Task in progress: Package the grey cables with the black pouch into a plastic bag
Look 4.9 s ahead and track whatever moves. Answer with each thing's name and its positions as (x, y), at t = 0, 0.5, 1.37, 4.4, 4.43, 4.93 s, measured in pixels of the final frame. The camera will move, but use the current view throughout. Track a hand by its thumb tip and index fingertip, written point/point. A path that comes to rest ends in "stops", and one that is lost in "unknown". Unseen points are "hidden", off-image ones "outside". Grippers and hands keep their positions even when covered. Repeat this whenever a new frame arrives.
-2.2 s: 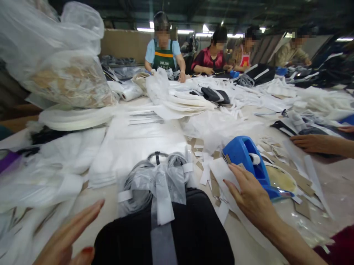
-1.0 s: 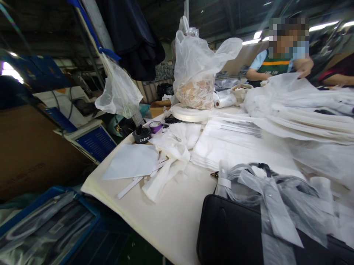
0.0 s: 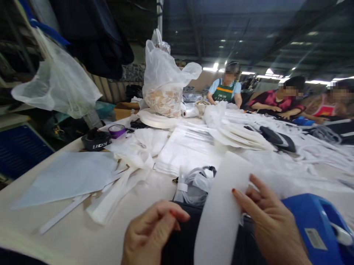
black pouch with wrapped grey cables: (189, 221) (189, 221) hidden (171, 196) (171, 196) (192, 195)
white foam strip: (221, 213) (148, 217) (147, 186) (160, 189) (160, 189) (175, 190)
left hand: (175, 215)/(177, 215) (153, 198)/(175, 211) (146, 186)/(149, 195) unknown
right hand: (238, 188)/(246, 172) (173, 195)/(170, 181) unknown

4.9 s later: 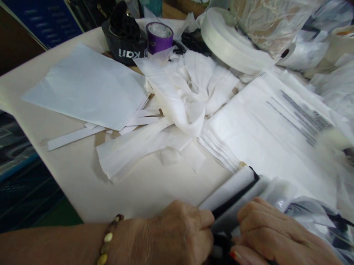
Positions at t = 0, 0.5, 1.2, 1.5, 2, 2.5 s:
black pouch with wrapped grey cables: (260, 239) (266, 234) outside outside outside outside

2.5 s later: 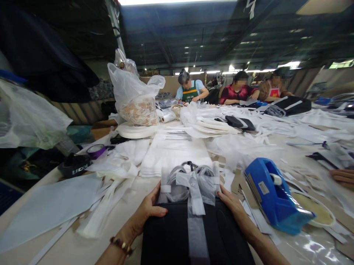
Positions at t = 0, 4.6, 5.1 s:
black pouch with wrapped grey cables: (194, 225) (186, 191) (186, 191)
right hand: (219, 190)/(212, 183) (191, 163)/(189, 166) (188, 163)/(190, 163)

